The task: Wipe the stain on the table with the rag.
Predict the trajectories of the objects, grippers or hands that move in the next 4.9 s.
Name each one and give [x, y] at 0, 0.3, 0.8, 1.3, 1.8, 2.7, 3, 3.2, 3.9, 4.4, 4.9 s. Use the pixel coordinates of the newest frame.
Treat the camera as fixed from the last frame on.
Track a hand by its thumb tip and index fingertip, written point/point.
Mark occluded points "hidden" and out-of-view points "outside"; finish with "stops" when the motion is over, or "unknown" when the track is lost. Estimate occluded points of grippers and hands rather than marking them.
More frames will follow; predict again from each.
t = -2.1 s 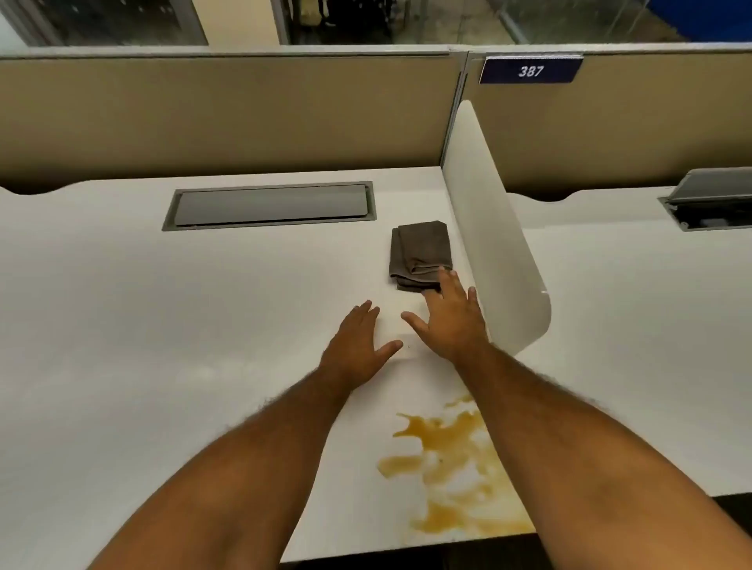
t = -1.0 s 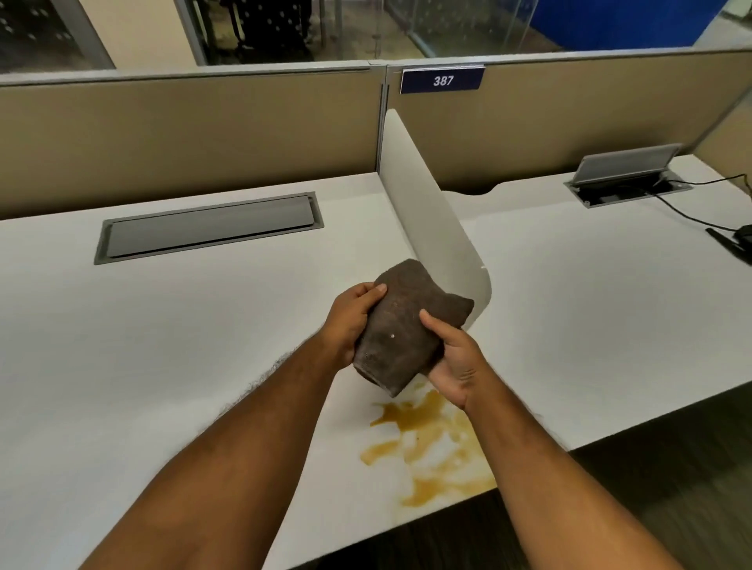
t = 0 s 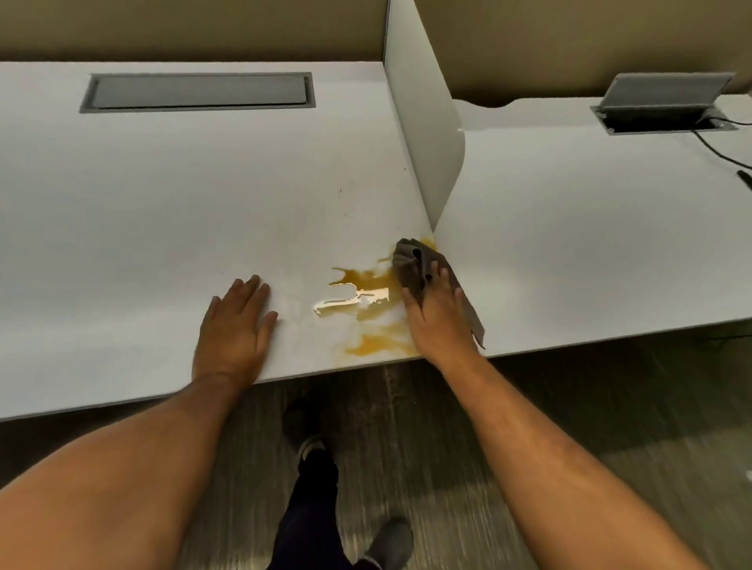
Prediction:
gray-brown cloth rag: [432, 282] [421, 247] [386, 338] [405, 282] [383, 375] [466, 375] [435, 381] [452, 360] [422, 370] [262, 391] [445, 437]
left hand: [268, 312]/[261, 287] [263, 312]/[259, 286] [253, 317]/[255, 296] [255, 313]/[255, 293] [269, 320]/[271, 300] [371, 328]/[386, 303] [366, 328]/[383, 305] [366, 330]/[383, 307] [358, 331]/[380, 309] [359, 329]/[383, 308] [418, 297]/[410, 276]
right hand: [406, 283]/[422, 263] [388, 266]/[399, 235] [357, 376]/[353, 330] [357, 291]/[368, 260] [361, 386]/[357, 362] [475, 389]/[473, 385] [427, 389]/[437, 372] [419, 382]/[437, 372] [384, 380]/[404, 370] [246, 424]/[242, 410] [447, 444]/[443, 436]

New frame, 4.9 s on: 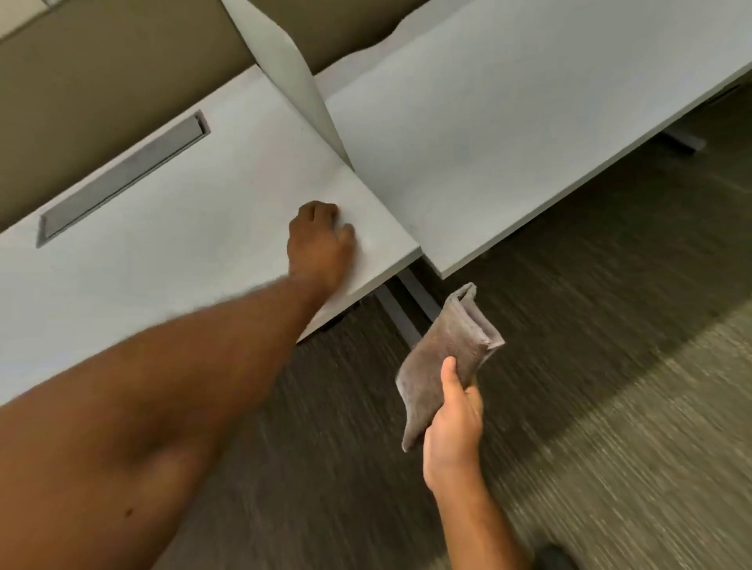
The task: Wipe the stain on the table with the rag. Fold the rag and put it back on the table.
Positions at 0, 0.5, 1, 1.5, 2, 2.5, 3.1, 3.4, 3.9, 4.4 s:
gray-brown cloth rag: [447, 356] [469, 229] [367, 172] [424, 238] [454, 284] [310, 226] [181, 171] [202, 151] [230, 154] [238, 173]
left hand: [342, 230]/[331, 217] [349, 225]/[330, 200] [348, 227]/[332, 201] [348, 227]/[332, 204] [348, 223]/[333, 200] [240, 194]/[287, 206] [140, 178]/[151, 154] [157, 155]/[169, 140] [164, 160]/[186, 156] [210, 163]/[173, 167]
right hand: [440, 359]/[440, 356] [483, 198]/[473, 204] [368, 177]/[355, 186] [439, 252]/[421, 237] [501, 240]/[470, 251] [321, 147]/[319, 185] [210, 144]/[183, 119] [238, 121]/[203, 112] [252, 106]/[252, 127] [262, 181]/[242, 164]

